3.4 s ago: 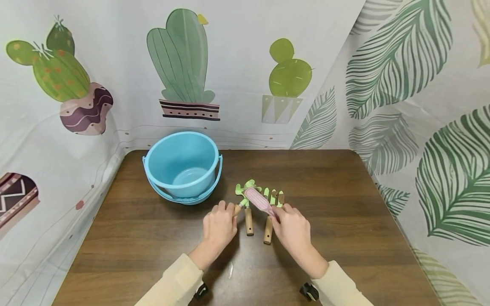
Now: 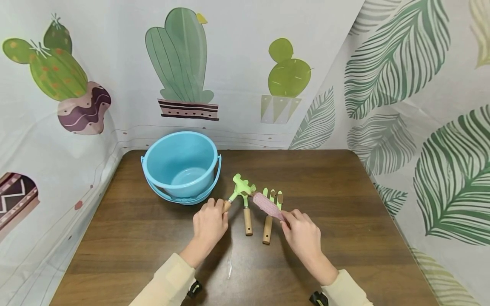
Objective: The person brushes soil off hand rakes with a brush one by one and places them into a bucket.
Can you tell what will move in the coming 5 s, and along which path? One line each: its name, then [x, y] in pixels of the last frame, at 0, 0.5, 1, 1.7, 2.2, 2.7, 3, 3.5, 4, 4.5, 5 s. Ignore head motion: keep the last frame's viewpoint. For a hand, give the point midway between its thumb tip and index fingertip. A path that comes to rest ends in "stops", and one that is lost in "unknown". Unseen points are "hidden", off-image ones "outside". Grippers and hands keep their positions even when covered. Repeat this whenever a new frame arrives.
pink brush: [278, 214] [282, 216] [273, 213] [271, 206] [277, 202] [282, 200] [283, 200] [282, 201] [281, 200] [280, 200] [277, 204]
green hand rake with wooden handle: [231, 199] [231, 199] [235, 201] [235, 204] [235, 205] [237, 206] [239, 206] [242, 208] [245, 211] [245, 214] [244, 217]
left hand: [224, 210] [224, 210] [228, 214] [227, 215] [228, 215] [233, 215] [237, 217] [242, 219] [245, 221] [245, 224] [242, 225]
right hand: [285, 218] [288, 219] [279, 216] [277, 209] [283, 204] [287, 204] [288, 204] [288, 203] [285, 204] [284, 203] [282, 207]

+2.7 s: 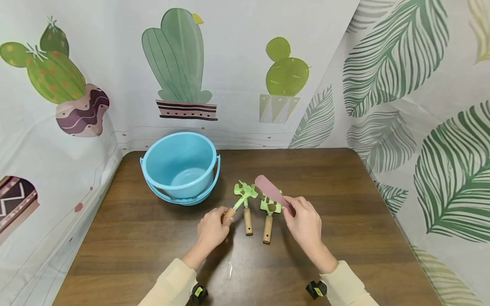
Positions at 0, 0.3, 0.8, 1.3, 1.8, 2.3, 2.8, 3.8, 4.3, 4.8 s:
green hand rake with wooden handle: [237, 206] [238, 206] [242, 208] [244, 211] [245, 214] [244, 217] stops
left hand: [232, 215] [236, 217] [242, 219] [245, 221] [244, 224] [242, 225] stops

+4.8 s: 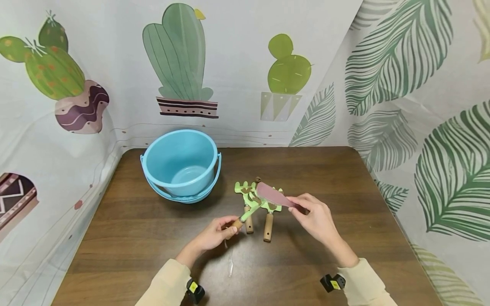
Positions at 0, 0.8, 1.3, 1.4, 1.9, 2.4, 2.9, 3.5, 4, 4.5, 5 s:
pink brush: [286, 201] [281, 206] [283, 205] [284, 204] [288, 202] [284, 202] [281, 205] [289, 202] [293, 200] [284, 202] [274, 207]
right hand: [290, 206] [288, 210] [289, 210] [290, 209] [295, 208] [290, 206] [287, 210] [295, 206] [298, 204] [290, 206] [281, 210]

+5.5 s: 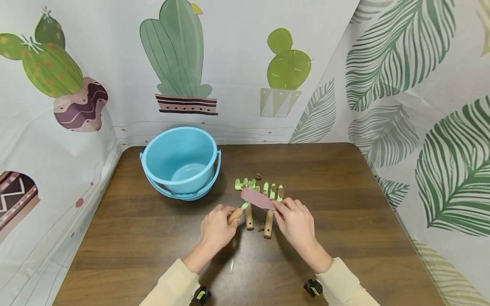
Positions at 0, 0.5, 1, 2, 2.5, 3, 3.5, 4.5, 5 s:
pink brush: [270, 205] [271, 206] [271, 208] [285, 210] [275, 209] [274, 206] [278, 209] [289, 211] [289, 215]
green hand rake with wooden handle: [243, 207] [243, 206] [242, 204] [235, 200] [237, 201] [237, 202] [235, 200] [233, 197] [231, 193]
left hand: [238, 216] [238, 216] [235, 214] [229, 211] [230, 212] [231, 212] [229, 210] [225, 205] [221, 199]
right hand: [276, 207] [277, 209] [278, 213] [292, 214] [282, 212] [280, 208] [285, 213] [296, 215] [296, 219]

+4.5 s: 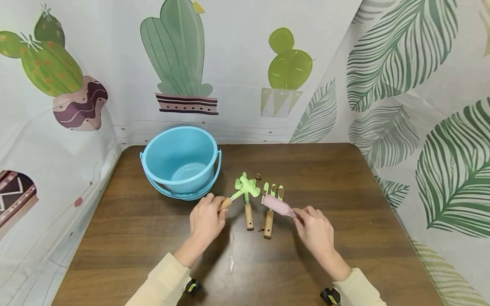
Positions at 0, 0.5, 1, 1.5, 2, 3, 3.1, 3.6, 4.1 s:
green hand rake with wooden handle: [234, 197] [232, 193] [222, 179] [203, 162] [189, 149] [181, 148] [183, 148] [185, 155] [186, 160]
left hand: [226, 205] [222, 199] [211, 185] [192, 168] [177, 156] [169, 148] [171, 148] [177, 153] [178, 157]

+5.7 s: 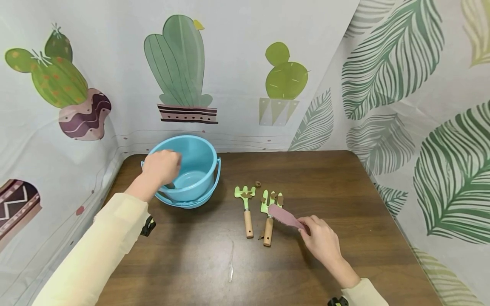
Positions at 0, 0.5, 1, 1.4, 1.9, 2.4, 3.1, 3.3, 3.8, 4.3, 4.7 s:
green hand rake with wooden handle: [247, 210] [247, 210] [247, 210] [247, 210] [247, 210] [247, 210] [247, 210] [248, 209] [244, 209] [238, 208] [236, 208]
left hand: [178, 165] [194, 165] [217, 177] [227, 185] [237, 200] [242, 211] [250, 218] [251, 219] [245, 220] [236, 219] [233, 217]

